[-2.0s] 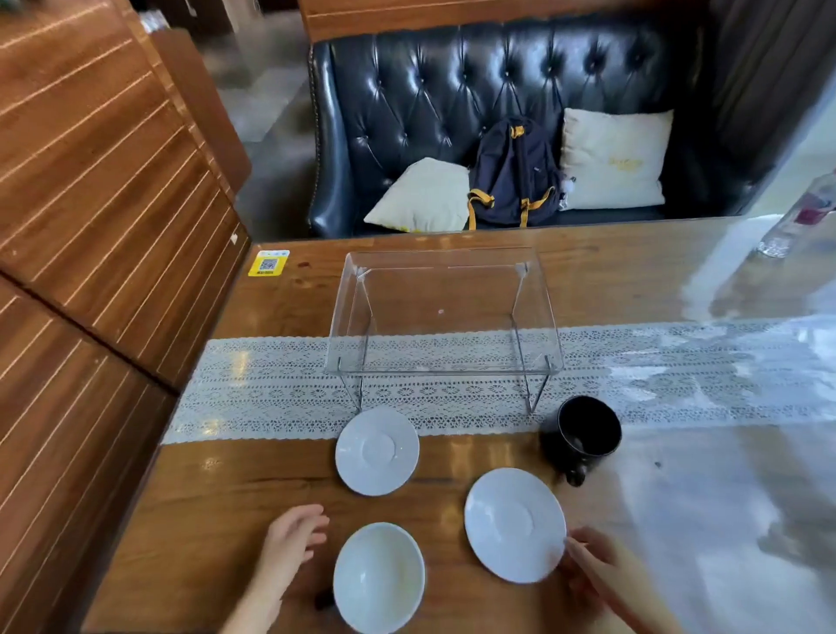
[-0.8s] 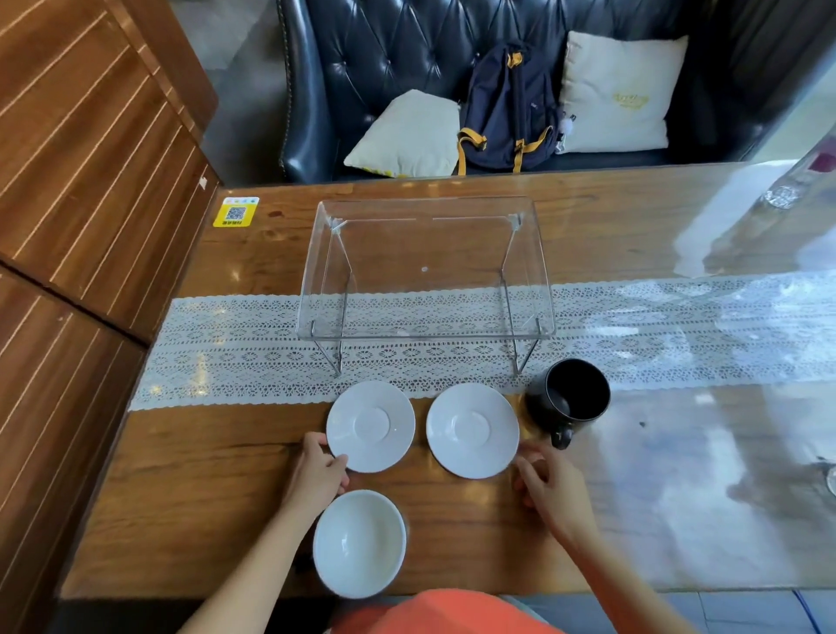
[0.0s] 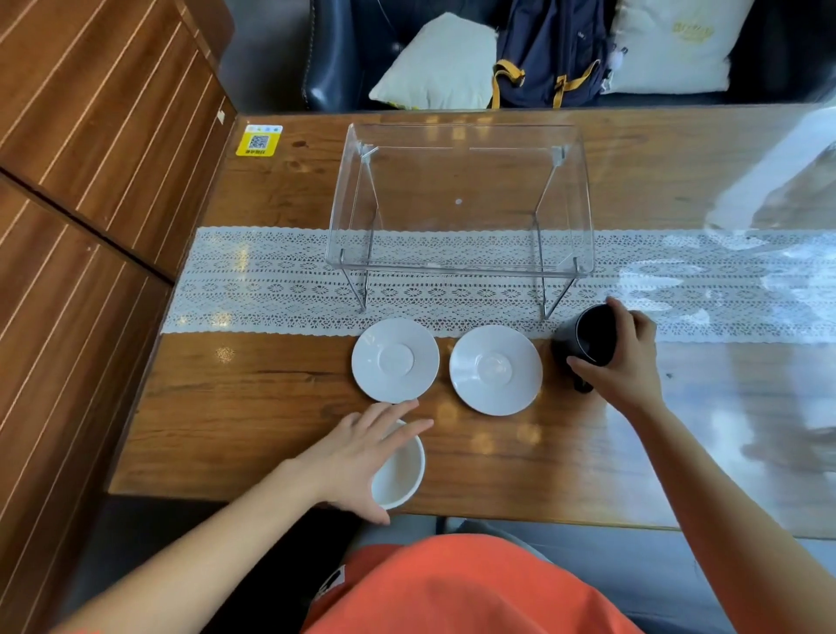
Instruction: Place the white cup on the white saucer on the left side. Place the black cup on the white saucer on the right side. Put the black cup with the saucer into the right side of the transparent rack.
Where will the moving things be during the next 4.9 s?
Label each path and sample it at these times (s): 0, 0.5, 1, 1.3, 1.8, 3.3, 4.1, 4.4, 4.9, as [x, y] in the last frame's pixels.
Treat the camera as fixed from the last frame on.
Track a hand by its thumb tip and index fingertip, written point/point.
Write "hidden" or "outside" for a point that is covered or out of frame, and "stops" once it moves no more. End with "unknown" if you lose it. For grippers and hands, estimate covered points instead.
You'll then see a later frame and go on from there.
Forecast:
white cup with black exterior: [392, 467] [409, 390] [393, 351] [401, 351] [401, 351] [391, 361] stops
black cup: [590, 339] [541, 366] [497, 361] [495, 360] [497, 357] [555, 237] [506, 207] [540, 205] [543, 203]
white saucer: [495, 370] [495, 370] [495, 370] [495, 370] [495, 370] [531, 258] [496, 231] [528, 229] [534, 226]
left hand: [387, 515]/[428, 415] [440, 426]/[417, 343] [428, 362]/[387, 314] [437, 359]/[387, 312] [437, 344]/[385, 303] [510, 284]/[519, 227] [478, 236]/[465, 228] [506, 244]/[502, 235] [423, 260]/[429, 240]
right hand: [571, 363]/[607, 300] [522, 395]/[549, 323] [476, 392]/[496, 321] [476, 390]/[497, 323] [471, 383]/[497, 322] [603, 211]/[574, 221] [538, 175]/[531, 185] [582, 171]/[565, 185] [631, 271]/[621, 290]

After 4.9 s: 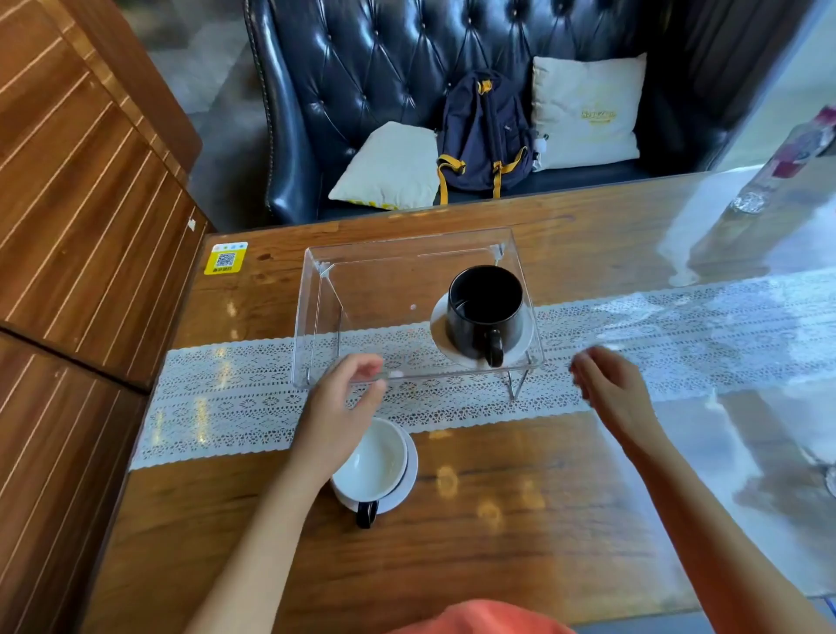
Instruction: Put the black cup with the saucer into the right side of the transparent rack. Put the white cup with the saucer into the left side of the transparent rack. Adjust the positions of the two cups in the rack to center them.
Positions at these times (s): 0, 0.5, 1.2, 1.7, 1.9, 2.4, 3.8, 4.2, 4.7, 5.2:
white cup with black exterior: [370, 463] [371, 458] [369, 426] [380, 315] [380, 314] [367, 315] [345, 266] stops
black cup: [485, 309] [485, 309] [485, 309] [485, 309] [485, 309] [485, 309] [485, 309] [485, 309] [485, 309] [479, 289]
white saucer: [375, 471] [376, 471] [364, 445] [376, 340] [375, 337] [365, 336] [353, 286] stops
white saucer: [482, 327] [482, 327] [482, 327] [482, 327] [482, 327] [482, 327] [482, 327] [482, 327] [482, 327] [477, 307]
left hand: [382, 379]/[386, 358] [349, 484]/[332, 451] [326, 451]/[310, 399] [344, 331]/[336, 297] [345, 338]/[343, 319] [339, 385]/[339, 357] [345, 331]/[321, 294] [336, 330]/[312, 287] [402, 356]/[415, 329] [452, 357]/[448, 316]
right hand: [576, 358]/[571, 377] [413, 453]/[415, 443] [397, 449]/[401, 397] [402, 320]/[416, 296] [401, 317]/[420, 293] [382, 329]/[393, 300] [355, 336]/[362, 295] [357, 347]/[365, 294] [517, 405]/[491, 395] [527, 356]/[510, 329]

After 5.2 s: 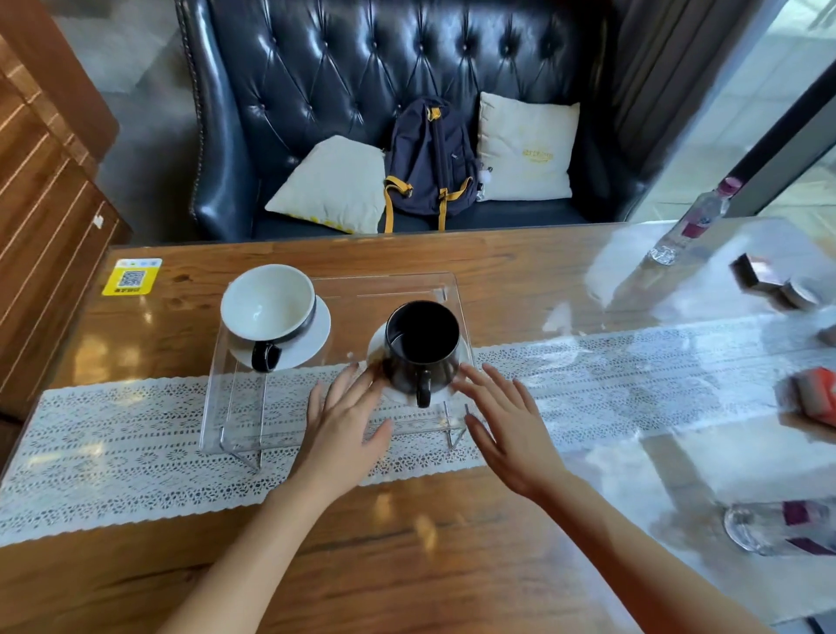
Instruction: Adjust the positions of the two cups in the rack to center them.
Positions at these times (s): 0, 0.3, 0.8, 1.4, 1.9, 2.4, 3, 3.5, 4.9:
black cup: [422, 344] [418, 310] [415, 300] stops
white saucer: [419, 359] [416, 327] [414, 320] stops
left hand: [391, 415]/[389, 369] [393, 378]/[383, 325] [396, 372]/[379, 322] [395, 374]/[379, 321] [394, 373]/[379, 325] [395, 379]/[371, 327] [268, 403]/[243, 354] [265, 411]/[248, 360] [268, 408]/[241, 356]
right hand: [468, 414]/[452, 384] [456, 374]/[447, 353] [452, 366]/[446, 335] [410, 341]/[433, 272] [412, 338]/[434, 270] [418, 341]/[439, 271] [294, 353]/[319, 274] [269, 353]/[279, 263] [281, 352]/[309, 278]

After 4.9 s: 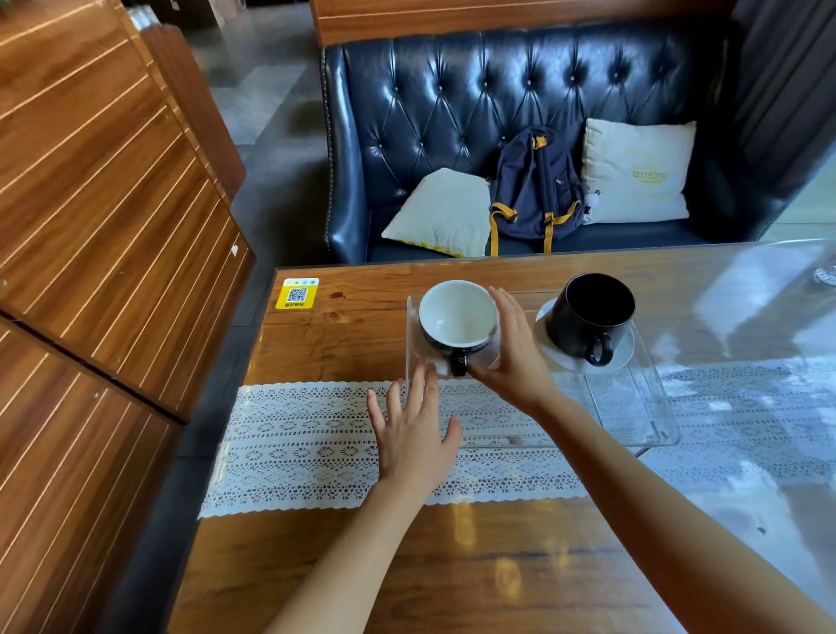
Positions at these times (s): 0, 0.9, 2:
right hand: [464, 359]/[492, 291] [475, 374]/[498, 330] [607, 429]/[615, 388]

